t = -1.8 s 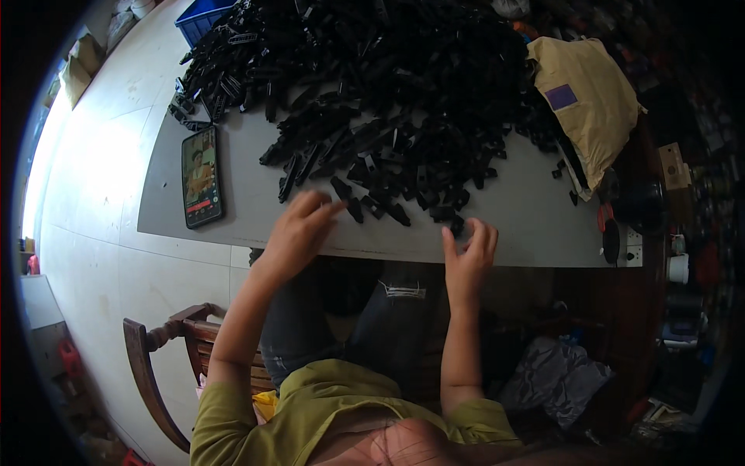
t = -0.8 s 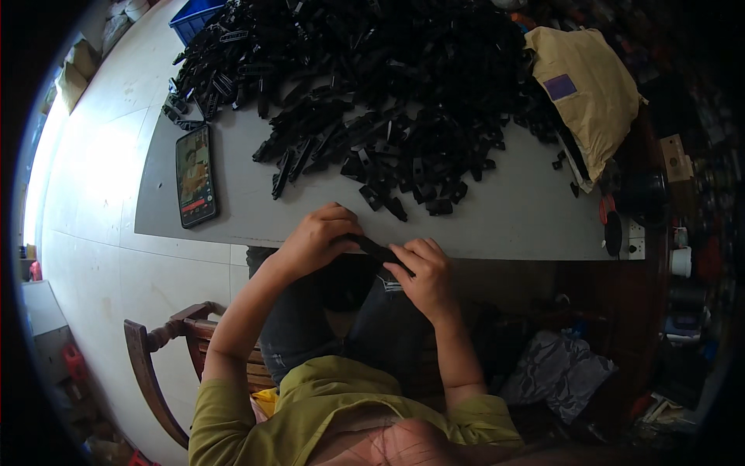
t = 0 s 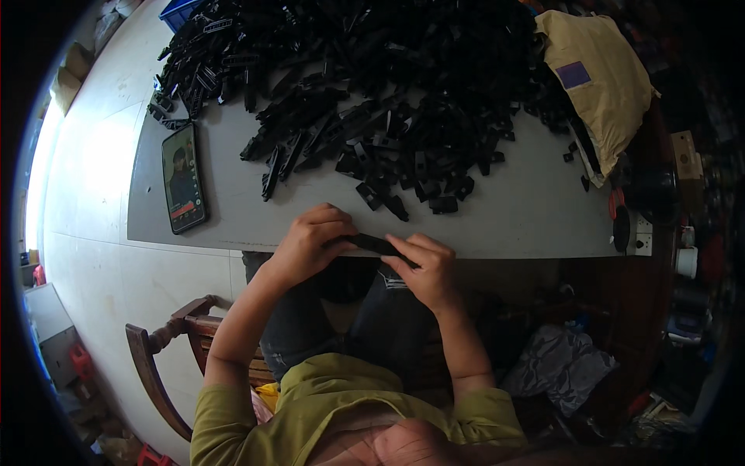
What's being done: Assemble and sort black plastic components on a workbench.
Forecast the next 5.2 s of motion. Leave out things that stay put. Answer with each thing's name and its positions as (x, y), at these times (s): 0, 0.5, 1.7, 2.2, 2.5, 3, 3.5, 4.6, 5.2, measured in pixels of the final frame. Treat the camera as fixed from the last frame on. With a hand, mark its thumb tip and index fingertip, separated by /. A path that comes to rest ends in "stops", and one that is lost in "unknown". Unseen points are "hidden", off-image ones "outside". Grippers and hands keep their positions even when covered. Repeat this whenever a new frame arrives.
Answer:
long black plastic part: (396, 206) (395, 209) (363, 235) (357, 237) (356, 240) (346, 248) hidden hidden hidden
small black plastic clip: (443, 205) (438, 202) hidden (386, 249) (395, 250) (377, 250) hidden hidden hidden
long black plastic part: (271, 175) (271, 175) (271, 175) (271, 175) (271, 175) (271, 175) (272, 208) hidden hidden
small black plastic clip: hidden hidden (378, 226) (378, 226) (378, 226) (378, 226) (399, 224) hidden hidden
long black plastic part: hidden hidden (291, 157) (291, 157) (291, 157) (291, 157) (291, 157) hidden (324, 229)
small black plastic clip: hidden hidden (348, 188) (348, 188) (348, 188) (348, 188) (348, 188) (348, 188) (361, 226)
left hand: (347, 247)/(353, 231) (388, 232)/(391, 206) (352, 239)/(357, 224) (348, 242)/(355, 226) (344, 244)/(348, 227) (338, 240)/(341, 227) (275, 218)/(272, 210) (304, 188)/(300, 179) (317, 241)/(323, 225)
right hand: (385, 257)/(389, 233) (430, 205)/(444, 193) (419, 215)/(411, 201) (378, 244)/(379, 235) (386, 248)/(388, 241) (374, 242)/(372, 227) (404, 216)/(409, 201) (343, 200)/(362, 187) (354, 226)/(356, 208)

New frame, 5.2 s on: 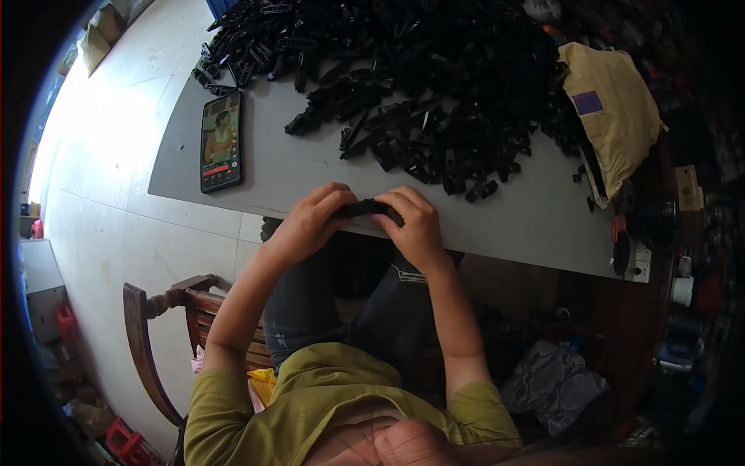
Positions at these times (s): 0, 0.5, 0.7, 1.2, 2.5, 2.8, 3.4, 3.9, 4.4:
long black plastic part: hidden (357, 148) (356, 150) (354, 187) (361, 231) (361, 231) hidden hidden hidden
long black plastic part: (353, 132) (353, 132) (353, 132) (353, 132) (372, 198) (357, 198) hidden hidden hidden
small black plastic clip: hidden hidden hidden (438, 193) (401, 210) (398, 210) hidden hidden hidden
long black plastic part: hidden hidden hidden hidden (308, 123) (308, 123) (318, 116) (377, 202) (372, 204)
small black plastic clip: hidden hidden hidden hidden hidden hidden (446, 193) (453, 198) (403, 210)
left hand: (343, 223)/(351, 208) (350, 221)/(361, 207) (360, 170)/(363, 152) (337, 195)/(344, 176) (358, 198)/(368, 181) (343, 207)/(351, 192) (318, 144)/(322, 124) (361, 207)/(372, 191) (364, 211)/(372, 194)
right hand: (380, 214)/(385, 197) (380, 222)/(388, 206) (405, 184)/(412, 169) (401, 199)/(404, 181) (396, 209)/(404, 192) (391, 218)/(392, 199) (437, 205)/(443, 189) (444, 198)/(455, 187) (398, 215)/(402, 196)

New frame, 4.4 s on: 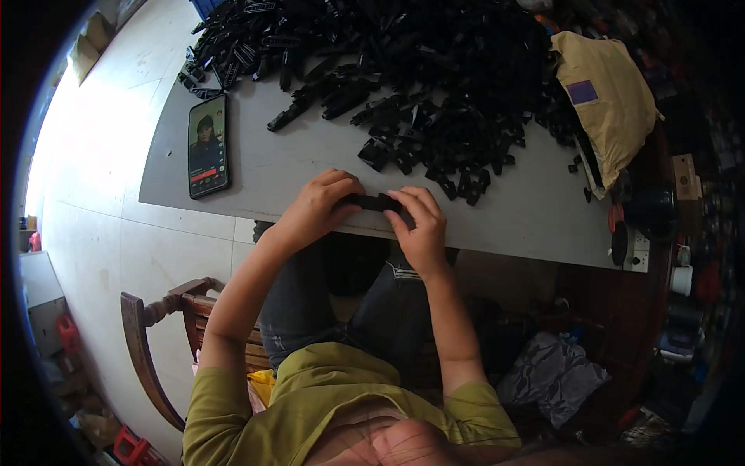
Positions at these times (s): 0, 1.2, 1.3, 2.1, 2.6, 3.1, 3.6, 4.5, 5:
long black plastic part: (362, 202) (367, 227) (367, 227) (367, 227) hidden hidden hidden hidden hidden
long black plastic part: (289, 113) (318, 162) (343, 173) (360, 206) (358, 207) hidden hidden hidden hidden
small black plastic clip: hidden (400, 166) (392, 180) (401, 219) (390, 215) hidden hidden hidden hidden
long black plastic part: hidden hidden hidden hidden hidden (360, 112) (374, 160) (360, 216) hidden
small black plastic clip: hidden hidden hidden hidden hidden hidden (445, 181) (384, 224) hidden
left hand: (354, 209)/(362, 192) (312, 172)/(315, 155) (332, 188)/(339, 170) (346, 215)/(351, 198) (354, 218)/(360, 202) (360, 133)/(369, 107) (361, 175)/(362, 158) (355, 228)/(362, 215) (341, 164)/(342, 148)
right hand: (390, 212)/(393, 192) (398, 175)/(403, 160) (392, 187)/(397, 172) (392, 225)/(395, 210) (378, 222)/(383, 208) (409, 174)/(417, 160) (440, 173)/(445, 159) (375, 230)/(378, 209) (405, 198)/(411, 181)

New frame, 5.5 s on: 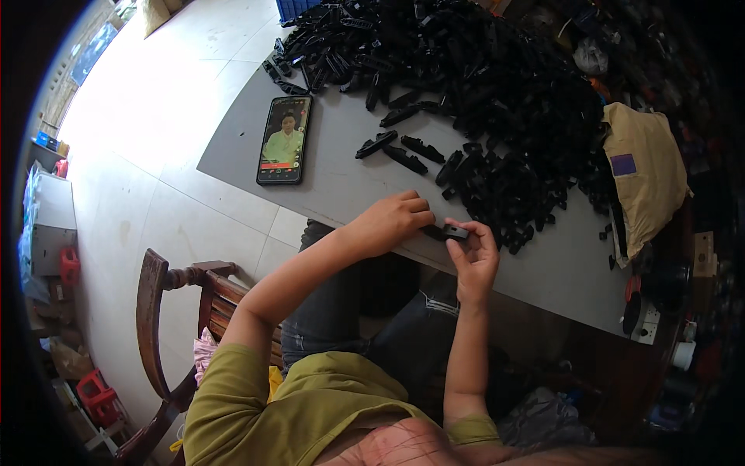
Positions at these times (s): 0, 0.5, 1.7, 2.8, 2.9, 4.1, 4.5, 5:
long black plastic part: (431, 231) (430, 236) (431, 252) (431, 252) (431, 252) hidden hidden hidden
small black plastic clip: (455, 233) (463, 253) hidden hidden hidden hidden hidden hidden
long black plastic part: (405, 160) (405, 160) (408, 181) (422, 212) (423, 212) (424, 234) (423, 236) hidden
small black plastic clip: hidden hidden (465, 228) (433, 234) (434, 234) (457, 257) (444, 256) hidden
long black plastic part: (376, 144) (376, 144) (376, 144) (376, 144) (376, 144) (376, 144) (376, 144) (397, 190)
left hand: (416, 231)/(427, 219) (410, 237)/(417, 225) (391, 190)/(396, 181) (402, 220)/(412, 213) (402, 221)/(413, 212) (405, 239)/(415, 223) (408, 239)/(420, 223) (382, 200)/(387, 194)
right hand: (449, 241)/(456, 225) (445, 255)/(453, 241) (462, 226)/(467, 216) (443, 237)/(437, 223) (443, 238)/(438, 224) (443, 260)/(452, 245) (428, 257)/(437, 243) (490, 244)/(499, 237)

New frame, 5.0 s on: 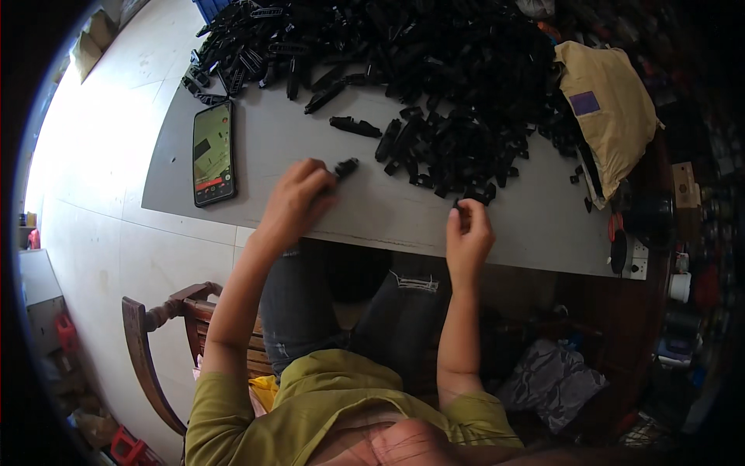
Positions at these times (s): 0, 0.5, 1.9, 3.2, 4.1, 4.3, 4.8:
long black plastic part: (338, 175) (367, 214) hidden hidden hidden hidden hidden
small black plastic clip: (461, 206) (402, 218) hidden hidden hidden hidden hidden
long black plastic part: (355, 126) (355, 126) (329, 166) (382, 226) hidden hidden hidden
small black plastic clip: hidden hidden (482, 200) (406, 231) hidden hidden hidden
long black plastic part: (325, 97) (325, 97) (325, 97) (325, 97) (349, 193) (367, 223) (367, 226)
small black plastic clip: hidden hidden hidden (458, 196) (428, 209) (394, 222) (400, 228)
left hand: (323, 190)/(327, 183) (353, 221)/(361, 205) (321, 181)/(320, 164) (372, 234)/(383, 220) (338, 206)/(343, 192) (363, 234)/(366, 218) (361, 235)/(364, 218)
right hand: (450, 210)/(459, 200) (390, 225)/(397, 202) (479, 198)/(488, 188) (402, 236)/(403, 216) (425, 214)/(427, 199) (385, 226)/(384, 208) (385, 232)/(386, 212)

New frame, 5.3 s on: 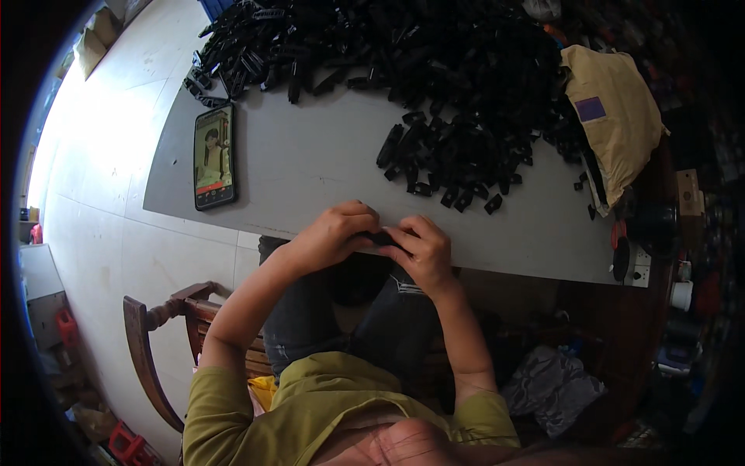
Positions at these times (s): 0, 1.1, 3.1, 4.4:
long black plastic part: (389, 146) (378, 220) hidden hidden
long black plastic part: (407, 146) (407, 146) (381, 215) hidden
left hand: (364, 245)/(371, 229) (362, 227)/(370, 211) (362, 225)/(372, 211) (348, 174)/(368, 146)
right hand: (386, 248)/(390, 228) (399, 235)/(404, 215) (386, 221)/(388, 200) (411, 209)/(414, 187)

